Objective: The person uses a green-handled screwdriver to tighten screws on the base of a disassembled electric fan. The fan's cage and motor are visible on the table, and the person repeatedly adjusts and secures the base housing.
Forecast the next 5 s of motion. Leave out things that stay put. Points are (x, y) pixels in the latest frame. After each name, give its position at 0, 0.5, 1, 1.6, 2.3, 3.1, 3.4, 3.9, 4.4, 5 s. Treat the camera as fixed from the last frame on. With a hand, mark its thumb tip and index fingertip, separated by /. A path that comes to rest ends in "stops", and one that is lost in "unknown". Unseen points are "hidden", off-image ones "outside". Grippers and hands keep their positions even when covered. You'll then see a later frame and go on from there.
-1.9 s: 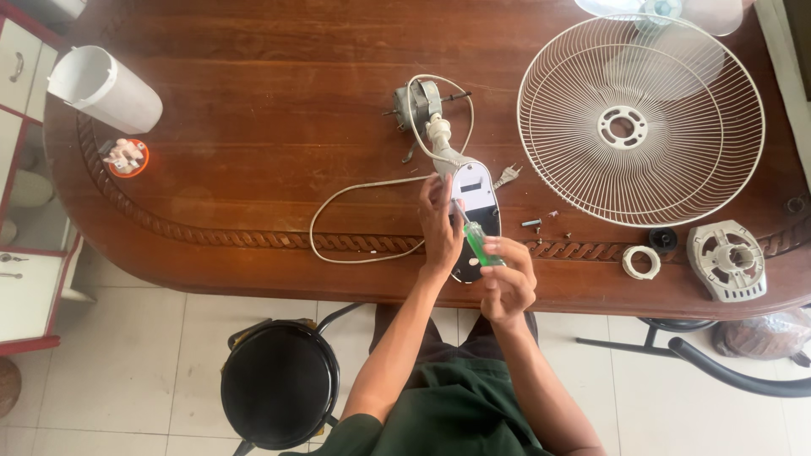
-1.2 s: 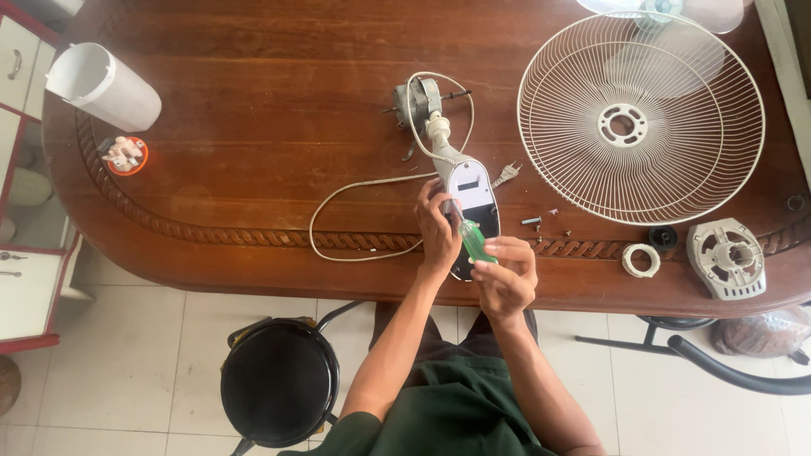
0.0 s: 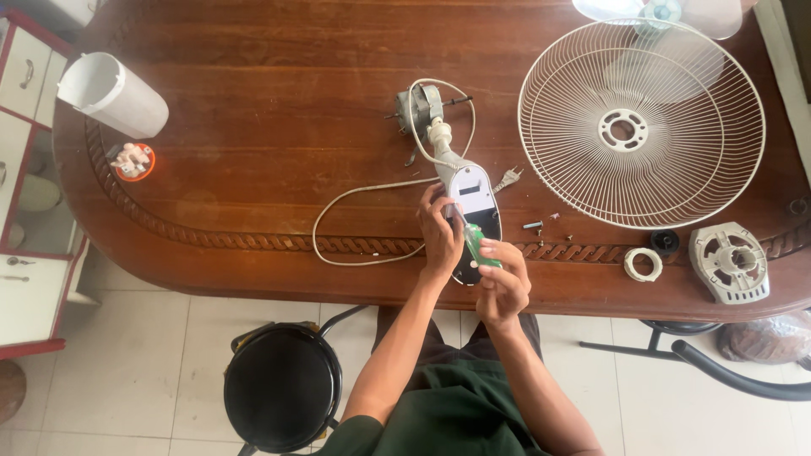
green-handled screwdriver: (474, 236) (471, 239) (474, 237) (482, 235) (478, 235) (478, 236) (479, 234) (481, 238) (498, 244) (587, 289)
right hand: (483, 274)/(486, 266) (467, 284)/(479, 276) (474, 290)/(489, 273) (504, 274)/(506, 262) (482, 267)/(502, 257) (481, 270)/(493, 265) (497, 273)/(504, 260) (484, 270)/(502, 269) (520, 274)/(533, 273) (633, 307)/(650, 303)

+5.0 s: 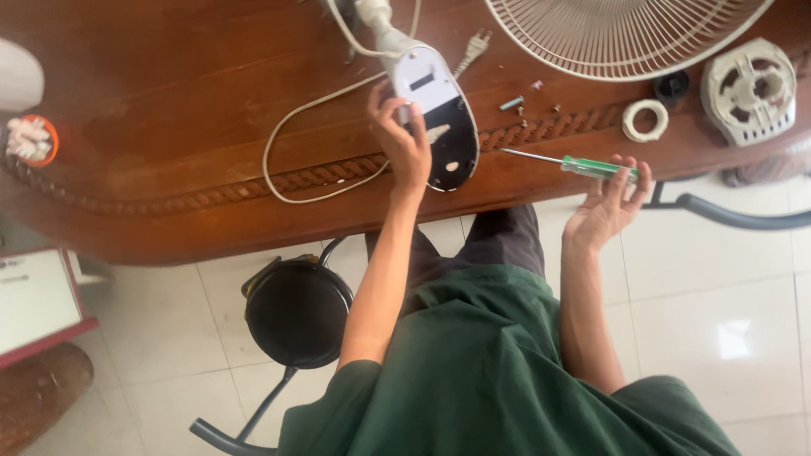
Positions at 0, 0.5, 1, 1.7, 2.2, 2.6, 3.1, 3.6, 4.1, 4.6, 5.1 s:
green-handled screwdriver: (573, 165) (550, 155) (537, 149) (518, 155) stops
fan base with motor and cord: (435, 110) (433, 118) (431, 116) (419, 113) stops
left hand: (416, 108)/(401, 99) (413, 113)/(401, 105) (412, 110)/(396, 99) (411, 111)/(380, 98) (402, 109)/(372, 79) (403, 109)/(374, 79) (398, 110)/(374, 80) stops
right hand: (624, 174)/(643, 166) (592, 154)/(602, 143) (569, 148)/(582, 140) (402, 113)/(411, 93) (392, 116)/(403, 103) stops

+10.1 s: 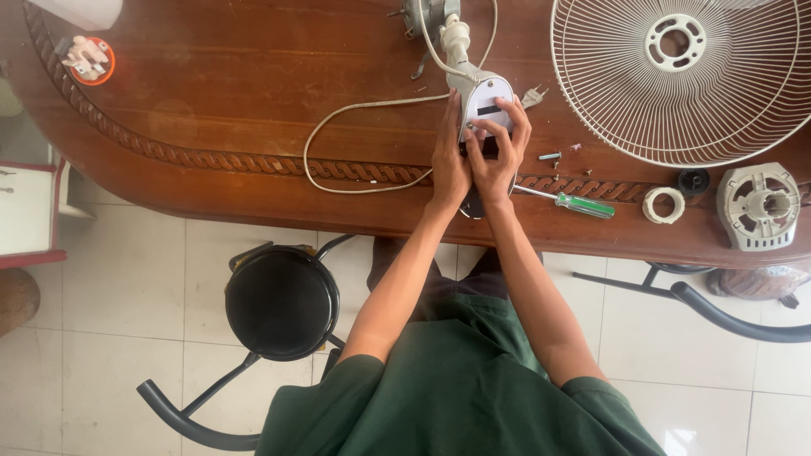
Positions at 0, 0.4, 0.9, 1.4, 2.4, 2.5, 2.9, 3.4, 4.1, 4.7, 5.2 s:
small metal screw: (470, 124) (471, 125) (471, 125) (470, 125) (470, 124) (471, 124) (471, 124) (473, 125) (515, 164) (566, 176) (561, 176)
right hand: (465, 131)/(476, 124) (467, 131)/(478, 121) (466, 131)/(478, 121) (466, 130)/(478, 121) (470, 132)/(474, 122) (470, 132)/(474, 123) (472, 132)/(474, 124) (472, 132)/(476, 124) (514, 170)/(522, 166) (568, 182)/(576, 176) (572, 182)/(574, 176)

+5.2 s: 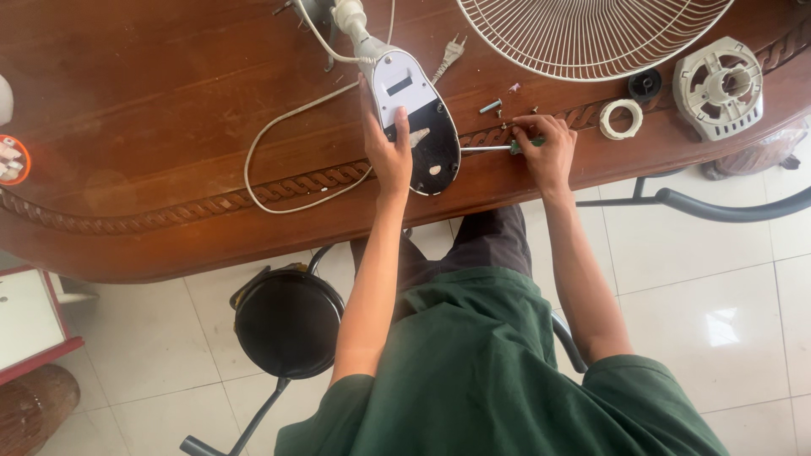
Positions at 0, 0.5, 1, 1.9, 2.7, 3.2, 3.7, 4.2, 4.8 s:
green-handled screwdriver: (518, 147) (521, 147) (519, 145) (508, 136) (449, 105) (454, 103) (451, 103) (457, 104) (442, 91)
left hand: (400, 109)/(362, 81) (401, 107)/(362, 80) (402, 108)/(381, 79) (401, 80)/(381, 56) (410, 69)/(394, 51) stops
right hand: (515, 129)/(516, 122) (525, 131)/(528, 120) (533, 165)/(548, 140) (528, 172)/(549, 150) (464, 138)/(483, 119) (468, 133)/(490, 114) (469, 136)/(492, 115) (473, 139)/(495, 118) (445, 123)/(479, 91)

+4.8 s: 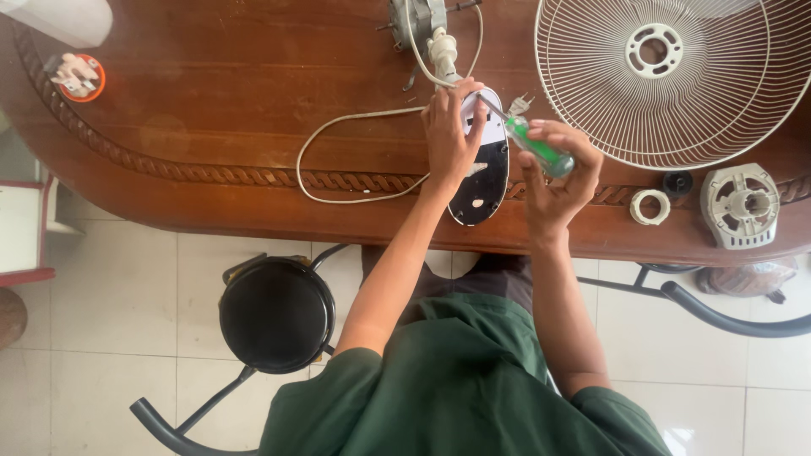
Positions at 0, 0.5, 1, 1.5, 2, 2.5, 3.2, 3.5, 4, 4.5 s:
green-handled screwdriver: (521, 130) (519, 126) (519, 127) (521, 127) (518, 124) (518, 119) (502, 129) (506, 134) (501, 140) (511, 131)
right hand: (521, 157)/(559, 137) (518, 153)/(558, 145) (516, 165)/(545, 148) (538, 154)/(545, 144) (561, 159)/(539, 153) (541, 135)/(542, 168) (484, 176)/(524, 151) (490, 168)/(526, 155) (481, 174)/(496, 150) (499, 165)/(539, 153)

